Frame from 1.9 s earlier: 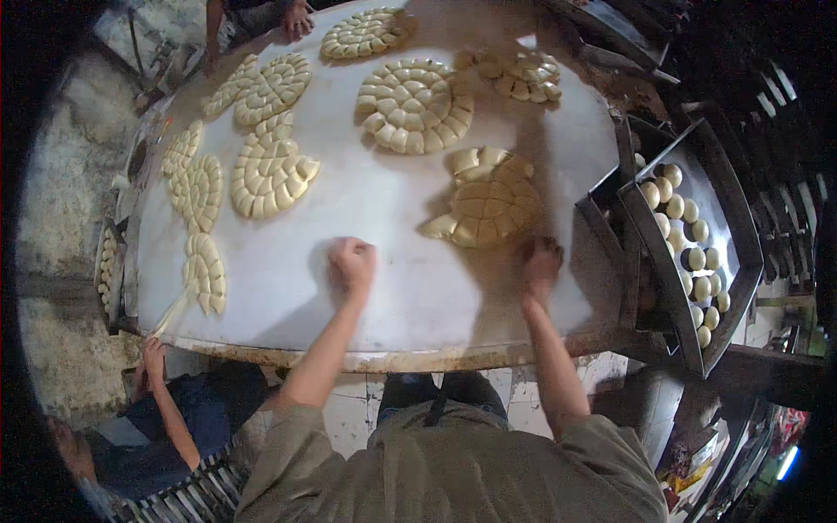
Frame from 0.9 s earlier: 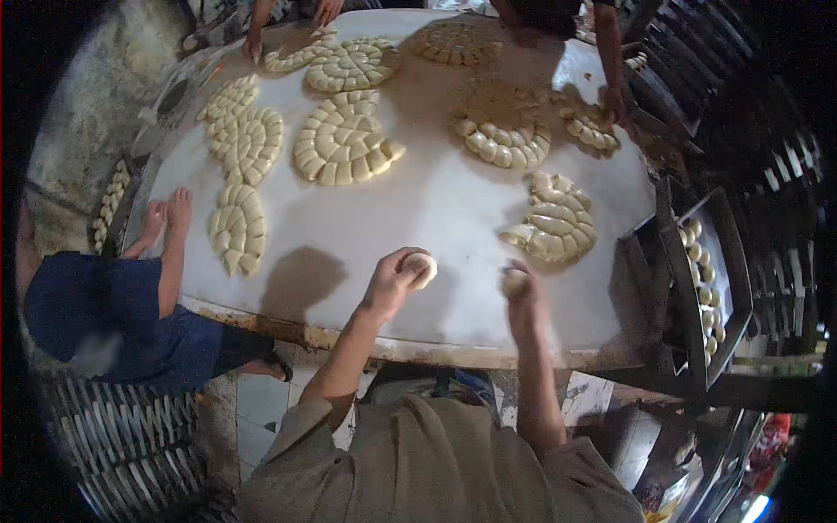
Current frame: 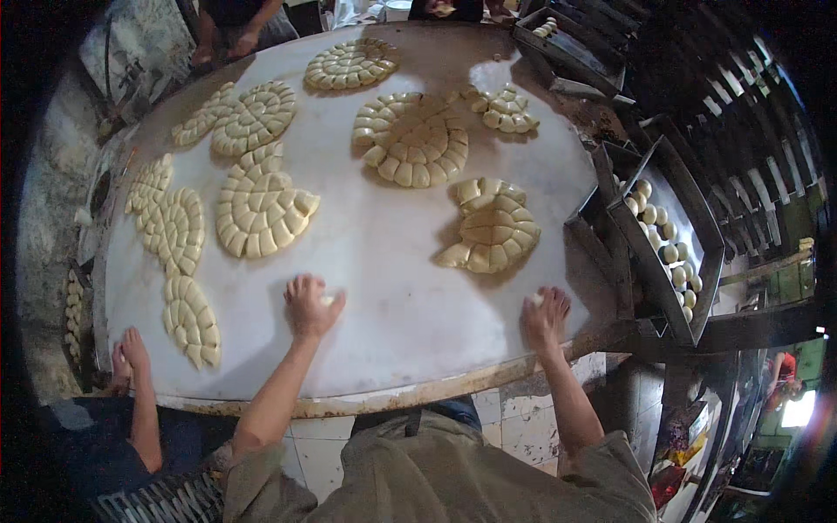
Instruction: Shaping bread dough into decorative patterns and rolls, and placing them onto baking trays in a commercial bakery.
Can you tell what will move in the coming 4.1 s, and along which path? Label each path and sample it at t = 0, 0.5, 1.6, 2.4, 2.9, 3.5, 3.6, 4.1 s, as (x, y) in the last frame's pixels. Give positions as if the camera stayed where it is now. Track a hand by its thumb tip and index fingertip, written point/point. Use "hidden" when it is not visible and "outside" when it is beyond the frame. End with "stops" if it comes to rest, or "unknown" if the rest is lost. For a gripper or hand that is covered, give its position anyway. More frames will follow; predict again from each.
pale dough ball: (322, 299) (305, 299) (672, 168) (652, 186) stops
pale dough ball: (536, 302) (542, 300) hidden (666, 200) stops
pale dough ball: hidden hidden hidden hidden (462, 254) (460, 333) (457, 369) (458, 383)
left hand: (339, 293)/(325, 288) (313, 293)/(308, 292) (655, 171)/(659, 152) (444, 232)/(438, 227) (475, 239)/(455, 239) (467, 330)/(456, 328) (463, 364)/(451, 363) (447, 395)/(445, 389)
right hand: (523, 303)/(540, 289) (536, 294)/(541, 290) (502, 351)/(496, 336) (709, 203)/(715, 195) (523, 307)/(523, 302) (514, 307)/(516, 302) (510, 314)/(512, 308) (465, 397)/(455, 372)

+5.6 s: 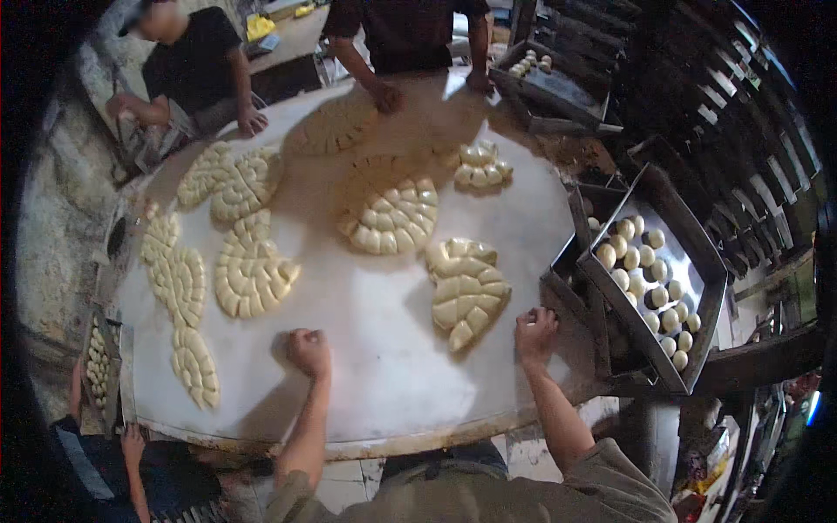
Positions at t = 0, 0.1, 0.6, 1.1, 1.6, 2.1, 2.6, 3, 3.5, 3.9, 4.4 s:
pale dough ball: (309, 344) (338, 342) (278, 361) (474, 318) (661, 253) (656, 242) stops
pale dough ball: (532, 323) (512, 324) (538, 343) (567, 356) (609, 375) (671, 261) stops
pale dough ball: hidden hidden hidden hidden hidden hidden (480, 329) (440, 413) (444, 421) (406, 408) (359, 343)
pale dough ball: hidden hidden hidden hidden hidden hidden hidden hidden hidden (531, 344) (544, 320)
left hand: (317, 334)/(313, 333) (346, 334)/(342, 336) (289, 360)/(286, 359) (495, 340)/(500, 311) (684, 273)/(677, 239) (400, 354)/(400, 354) (483, 334)/(479, 324) (438, 431)/(443, 418) (451, 425)/(452, 423) (414, 419)/(413, 414) (367, 339)/(361, 339)
right hand: (526, 317)/(533, 316) (505, 322)/(510, 322) (524, 350)/(533, 341) (479, 404)/(477, 381) (656, 398)/(664, 378) (675, 373)/(665, 365) (494, 329)/(490, 328) (453, 385)/(460, 376) (464, 406)/(457, 397) (535, 359)/(532, 342) (528, 320)/(537, 317)

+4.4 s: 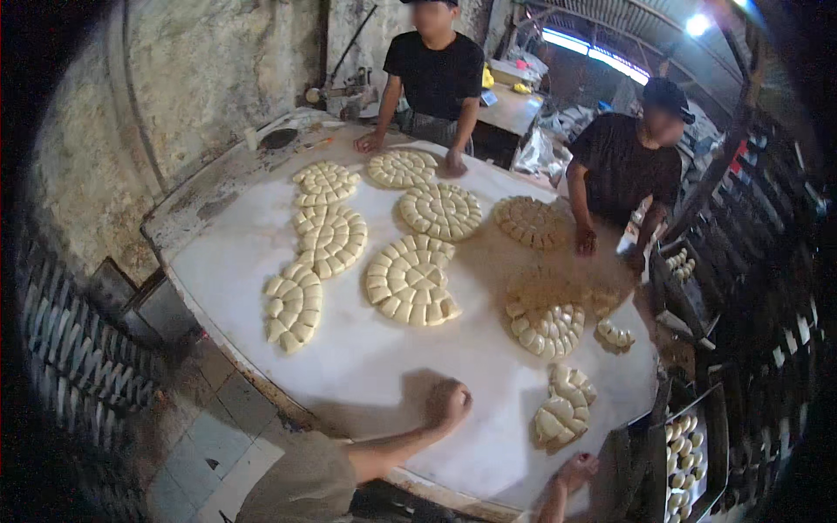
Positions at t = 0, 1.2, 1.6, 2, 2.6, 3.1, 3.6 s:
pale dough ball: (456, 399) (406, 388) (563, 411) (709, 482) (699, 472) stops
pale dough ball: (582, 465) (543, 490) (546, 511) outside (701, 491) stops
left hand: (469, 401)/(464, 398) (413, 394)/(413, 387) (573, 426)/(581, 415) (709, 488)/(715, 484) (582, 450)/(576, 442) (511, 406)/(505, 405) (592, 355)/(571, 356)
right hand: (578, 457)/(584, 459) (547, 485)/(555, 479) (535, 474)/(545, 466) outside (713, 496)/(721, 492) (538, 476)/(542, 476) (543, 479)/(546, 478)

